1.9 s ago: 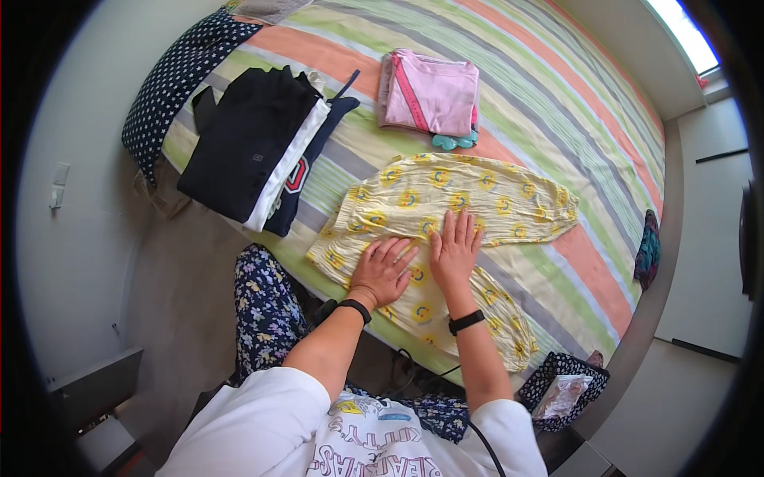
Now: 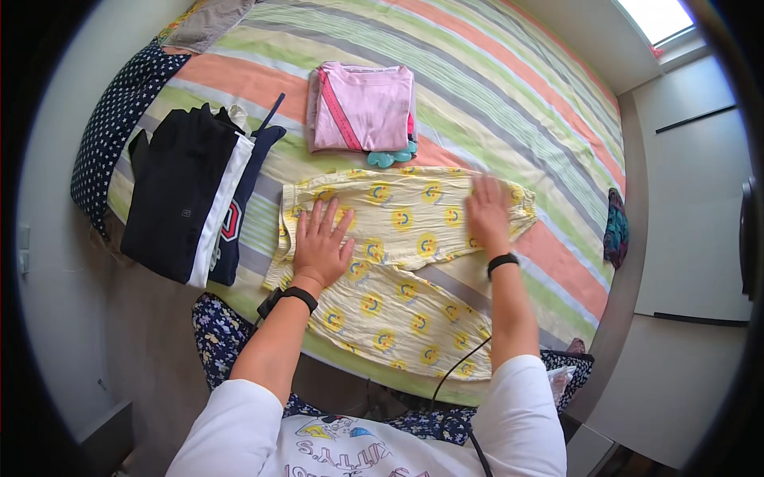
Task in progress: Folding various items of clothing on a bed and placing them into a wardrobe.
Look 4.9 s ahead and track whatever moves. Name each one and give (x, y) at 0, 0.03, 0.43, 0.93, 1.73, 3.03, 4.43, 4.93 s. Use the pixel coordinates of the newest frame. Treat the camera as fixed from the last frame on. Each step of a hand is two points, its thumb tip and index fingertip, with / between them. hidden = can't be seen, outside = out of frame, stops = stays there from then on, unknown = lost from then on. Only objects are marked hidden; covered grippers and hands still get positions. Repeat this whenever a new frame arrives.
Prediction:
yellow smiley-print pants: (394, 256) (394, 256) (394, 256) (389, 276) (393, 322) (403, 328) (370, 304) (369, 317)
left hand: (351, 241)/(352, 211) (351, 241)/(353, 212) (348, 241)/(350, 212) (318, 197)/(317, 157) (272, 270)/(280, 269) (313, 282)/(308, 256) (402, 320)/(391, 295) (406, 348)/(406, 317)
right hand: (465, 203)/(471, 181) (482, 198)/(490, 178) (517, 199)/(515, 182) (550, 230)/(550, 225) (493, 371)/(493, 369) (499, 344)/(495, 341) (415, 335)/(425, 315) (442, 332)/(445, 322)

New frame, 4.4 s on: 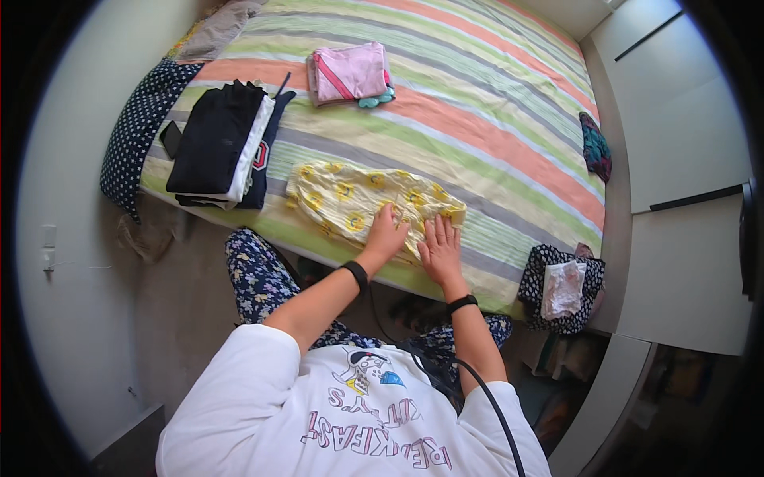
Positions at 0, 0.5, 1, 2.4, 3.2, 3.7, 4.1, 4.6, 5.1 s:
yellow smiley-print pants: (376, 200) (378, 206) (336, 187) (353, 196) (387, 224) (393, 224) (394, 220) (391, 221) (396, 205)
left hand: (408, 226)/(396, 208) (415, 248)/(410, 220) (331, 208)/(349, 194) (367, 232)/(367, 236) (345, 212)/(346, 223) (364, 225)/(365, 239) (373, 237)/(369, 248) (390, 268)/(382, 267) (385, 227)/(380, 199)
right hand: (423, 242)/(428, 222) (445, 232)/(447, 227) (326, 182)/(344, 164) (388, 178)/(392, 167) (403, 175)/(409, 178) (424, 188)/(431, 192) (438, 189)/(443, 193) (444, 215)/(448, 218) (387, 216)/(382, 194)

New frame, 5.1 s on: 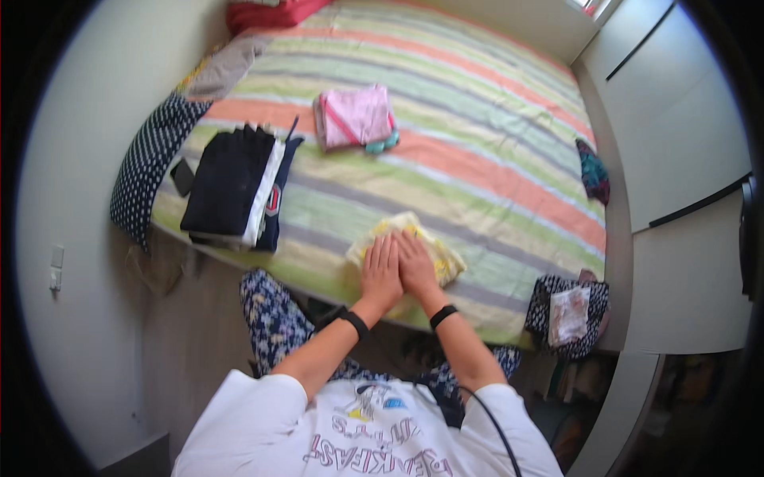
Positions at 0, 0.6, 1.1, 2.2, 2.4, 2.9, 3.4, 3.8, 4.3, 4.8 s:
yellow smiley-print pants: (406, 250) (410, 263) (410, 263) (403, 265) (404, 257) (405, 80) (354, 119) stops
left hand: (396, 272)/(391, 246) (414, 258)/(413, 233) (407, 261)/(410, 238) (333, 229)/(316, 219) (339, 238)/(320, 223) (340, 239)/(320, 224) unknown
right hand: (397, 261)/(392, 241) (413, 255)/(425, 235) (416, 279)/(431, 260) (416, 279)/(412, 274) (430, 260)/(426, 252) (413, 80)/(412, 72) (366, 145)/(352, 129) (350, 133)/(354, 117) (425, 207)/(433, 188) (459, 269)/(470, 249)

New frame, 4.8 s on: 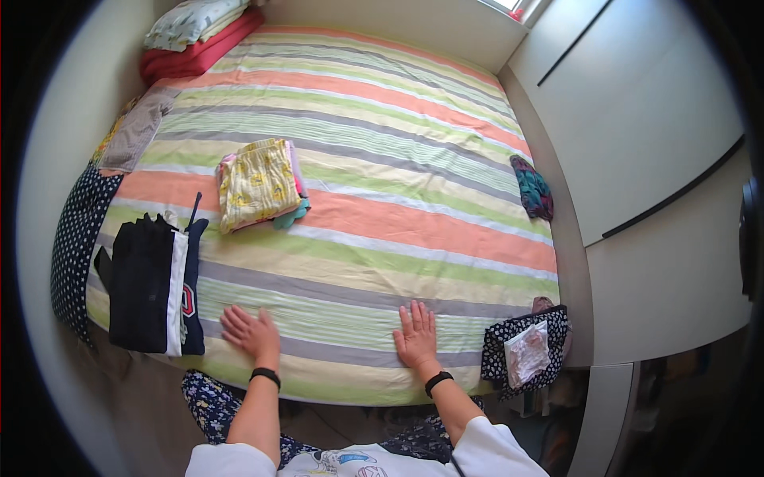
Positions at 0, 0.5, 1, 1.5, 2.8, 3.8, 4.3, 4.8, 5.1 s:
dark teal and magenta floral pants: (532, 188) (532, 188) (532, 188) (532, 188) (385, 313) (385, 426) (426, 419) (427, 419) (447, 414)
left hand: (260, 312)/(233, 306) (362, 298)/(343, 273) (352, 299)/(338, 274) (348, 303)/(336, 277) (332, 357)/(323, 327) (406, 367)/(410, 341) (425, 358)/(421, 352) (425, 369)/(430, 358) (400, 391)/(414, 373)
right hand: (396, 330)/(404, 307) (492, 259)/(491, 258) (531, 223)/(527, 227) (526, 211)/(524, 209) (403, 340)/(419, 321) (456, 397)/(443, 389) (544, 437)/(533, 433) (552, 443)/(542, 442) (582, 422)/(579, 411)

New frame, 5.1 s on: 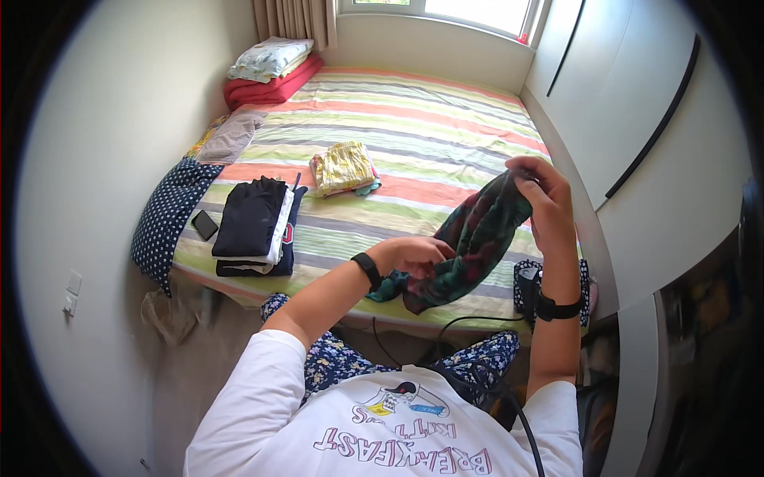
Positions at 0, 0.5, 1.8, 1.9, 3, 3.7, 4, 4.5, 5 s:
dark teal and magenta floral pants: (468, 244) (455, 206) (498, 136) (500, 136) (565, 107) (412, 218) (406, 230) (425, 235) (413, 229)
left hand: (442, 263)/(453, 260) (403, 128)/(408, 120) outside outside outside (303, 212)/(303, 199) (319, 264)/(316, 268) (345, 296)/(344, 304) (329, 284)/(330, 290)
right hand: (518, 176)/(508, 165) (583, 131)/(572, 124) (674, 33)/(661, 26) (672, 35)/(659, 27) unknown

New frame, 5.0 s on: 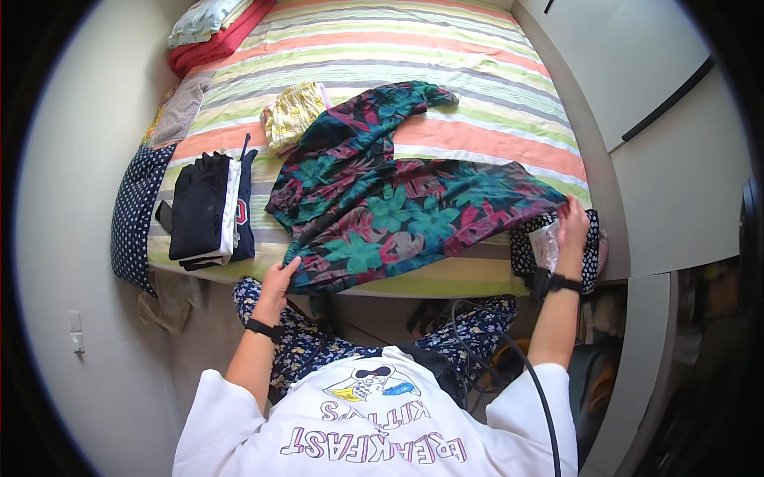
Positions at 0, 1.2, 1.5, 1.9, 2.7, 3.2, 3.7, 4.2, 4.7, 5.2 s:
dark teal and magenta floral pants: (382, 191) (377, 253) (376, 254) (383, 266) (361, 266) (364, 247) (360, 241) (352, 250) (353, 234) (388, 231)
left hand: (298, 259)/(301, 263) (276, 309)/(278, 310) (282, 308)/(283, 308) (284, 331)/(286, 326) (304, 340)/(299, 326) (309, 288)/(287, 283) (288, 268)/(288, 265) (226, 273)/(225, 263) (221, 233)/(211, 223) (263, 194)/(263, 198)
right hand: (572, 199)/(567, 195) (593, 300)/(601, 291) (596, 304)/(604, 295) (599, 351)/(606, 341) (517, 261)/(515, 257) (417, 231)/(419, 237) (398, 261)/(395, 262) (449, 172)/(447, 175) (480, 122)/(472, 118) (526, 217)/(522, 213)

